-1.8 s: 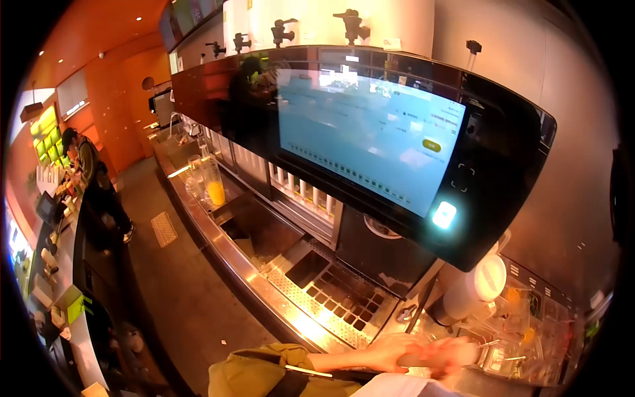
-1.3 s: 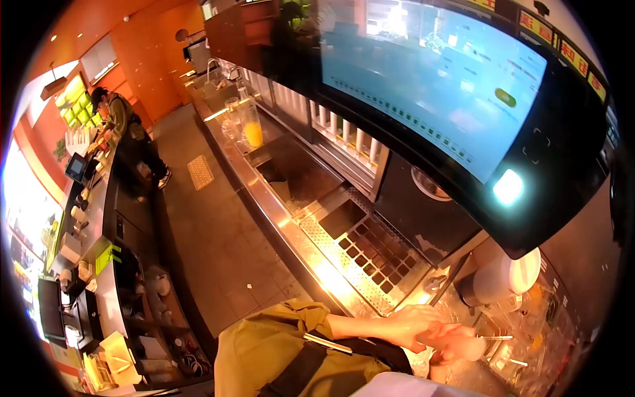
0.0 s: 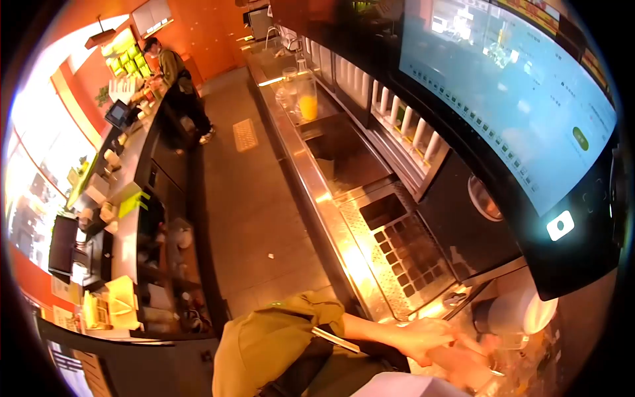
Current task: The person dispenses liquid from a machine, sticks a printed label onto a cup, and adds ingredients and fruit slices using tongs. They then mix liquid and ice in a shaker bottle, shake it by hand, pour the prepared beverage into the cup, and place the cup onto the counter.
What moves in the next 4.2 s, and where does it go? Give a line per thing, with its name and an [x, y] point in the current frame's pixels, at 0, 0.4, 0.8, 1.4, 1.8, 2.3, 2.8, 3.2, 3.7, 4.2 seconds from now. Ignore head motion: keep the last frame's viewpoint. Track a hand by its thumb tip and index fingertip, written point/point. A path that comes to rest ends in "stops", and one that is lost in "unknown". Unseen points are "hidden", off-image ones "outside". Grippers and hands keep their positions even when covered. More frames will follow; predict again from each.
frosted white muddler: [462, 367] [445, 372] [481, 373] [475, 368] [472, 359] [474, 351] [468, 364] [471, 374] [468, 359] [465, 379]
right hand: [477, 358]/[502, 340] [487, 365]/[496, 351] [480, 369]/[486, 358] [480, 370]/[485, 355] [477, 361]/[484, 347] [486, 366]/[487, 350] [465, 374]/[476, 358] [469, 370]/[471, 363] [465, 367]/[475, 355] [464, 377]/[470, 359]

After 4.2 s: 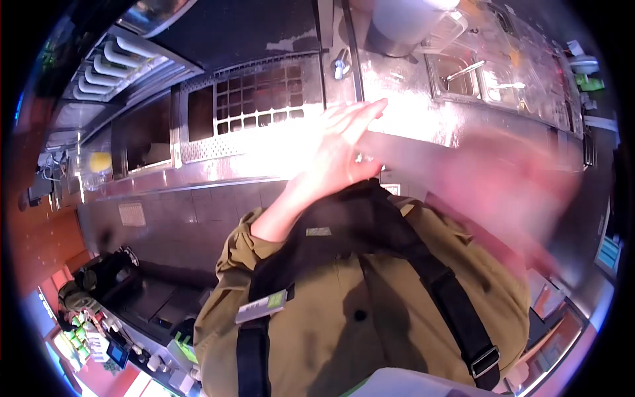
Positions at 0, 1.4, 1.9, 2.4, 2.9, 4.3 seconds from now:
frosted white muddler: [437, 169] [473, 147] [431, 130] [413, 123] [498, 157] [352, 79]
clear shaker cup: [365, 154] [362, 144] [361, 144] [364, 150] [364, 141] [240, 107]
left hand: [376, 161]/[383, 110] [373, 157]/[370, 89] [372, 156]/[367, 88] [374, 164]/[369, 98] [375, 163]/[373, 92] [250, 82]/[191, 64]
right hand: [425, 180]/[407, 127] [450, 166]/[399, 108] [454, 159]/[419, 113] [439, 144]/[423, 114] [491, 177]/[454, 132] [366, 139]/[357, 128]

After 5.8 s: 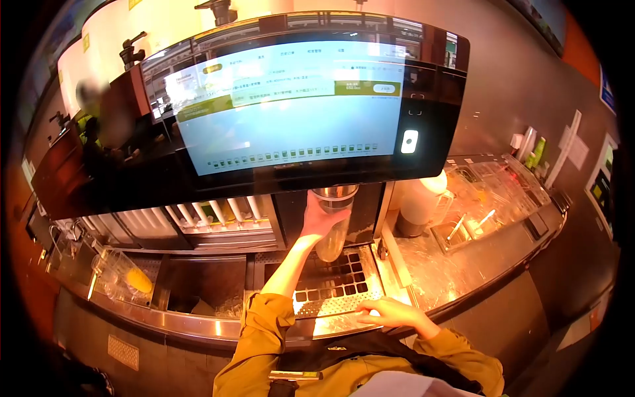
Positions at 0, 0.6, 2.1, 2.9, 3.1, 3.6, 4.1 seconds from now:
clear shaker cup: [332, 226] [334, 225] [335, 243] [335, 243] hidden hidden hidden
left hand: [348, 212]/[323, 180] [348, 214]/[327, 186] [350, 267]/[342, 257] [540, 364]/[541, 363] [551, 329]/[552, 328] [572, 265]/[564, 271] [574, 211]/[572, 215]
right hand: [361, 317]/[361, 308] [367, 317]/[366, 312] [393, 322]/[392, 318] [549, 344]/[546, 347] [558, 312]/[554, 317] [574, 261]/[573, 263] [570, 218]/[569, 217]

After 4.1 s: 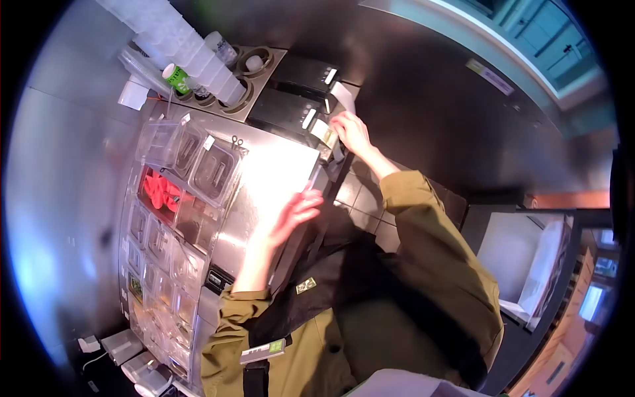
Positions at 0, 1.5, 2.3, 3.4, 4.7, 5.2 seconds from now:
translucent plastic cup: hidden [218, 41] [159, 154] [237, 250] stops
white and green printed label: [323, 132] hidden [300, 95] [248, 241] stops
left hand: [296, 190]/[307, 185] [217, 30]/[207, 25] [165, 188]/[174, 181] [243, 239]/[229, 260] [313, 126]/[328, 126] [313, 123]/[334, 125]
right hand: [337, 125]/[336, 122] [325, 126]/[319, 119] [297, 84]/[295, 82] [338, 131]/[338, 126] [338, 117]/[335, 114] [335, 127]/[336, 121]

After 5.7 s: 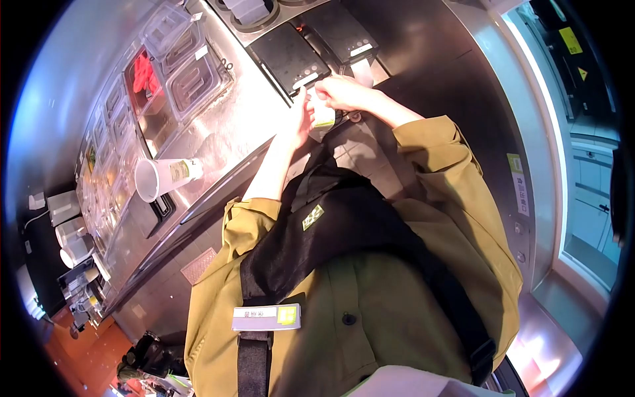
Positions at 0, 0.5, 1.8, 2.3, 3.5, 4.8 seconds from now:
translucent plastic cup: hidden hidden hidden hidden outside [228, 19]
white and green printed label: [322, 115] [344, 126] [299, 167] hidden hidden [248, 209]
white and green printed label: hidden hidden [333, 116] [390, 65] outside [309, 32]
left hand: [301, 88]/[322, 99] [307, 87]/[334, 95] [318, 96]/[332, 102] [332, 108]/[319, 118] outside [198, 100]/[220, 85]
right hand: [324, 102]/[328, 96] [329, 95]/[330, 90] [342, 103]/[342, 98] [411, 56]/[411, 51] outside [335, 5]/outside

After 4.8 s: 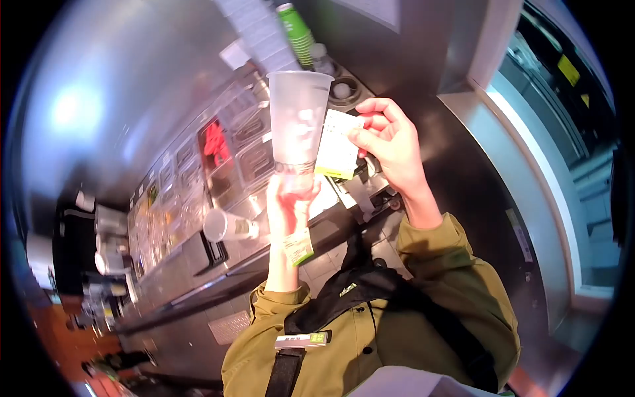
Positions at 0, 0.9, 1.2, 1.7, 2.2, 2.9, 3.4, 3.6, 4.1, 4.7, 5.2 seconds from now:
translucent plastic cup: [298, 127] [154, 267] [126, 290] [128, 317] [118, 304] [113, 295] [116, 287] [113, 286] [114, 271] [114, 277] [110, 288]
white and green printed label: [299, 247] [182, 319] [160, 315] [141, 314] [122, 300] [116, 294] hidden hidden hidden hidden hidden
white and green printed label: [339, 145] [151, 264] [124, 289] [127, 317] [119, 305] [114, 298] hidden hidden hidden hidden hidden
white round pitcher lid: [101, 262] [101, 262] [101, 262] [101, 262] [101, 262] [101, 264] [128, 242] [102, 264] stops
left hand: [278, 174]/[290, 167] [136, 274]/[147, 252] [116, 296]/[118, 283] [120, 321]/[122, 315] [114, 311]/[115, 300] [110, 302]/[111, 292] [113, 292]/[117, 282] [112, 294]/[115, 280] [115, 280]/[114, 269] [116, 285]/[114, 275] [109, 292]/[110, 285]
right hand: [350, 131]/[357, 110] [138, 260]/[141, 234] [163, 307]/[161, 299] [142, 315]/[143, 313] [119, 297]/[120, 291] [99, 264]/[99, 260] [125, 239]/[125, 235] [102, 268]/[101, 264] [102, 263]/[105, 261] [101, 268]/[104, 267] [96, 247]/[99, 249]

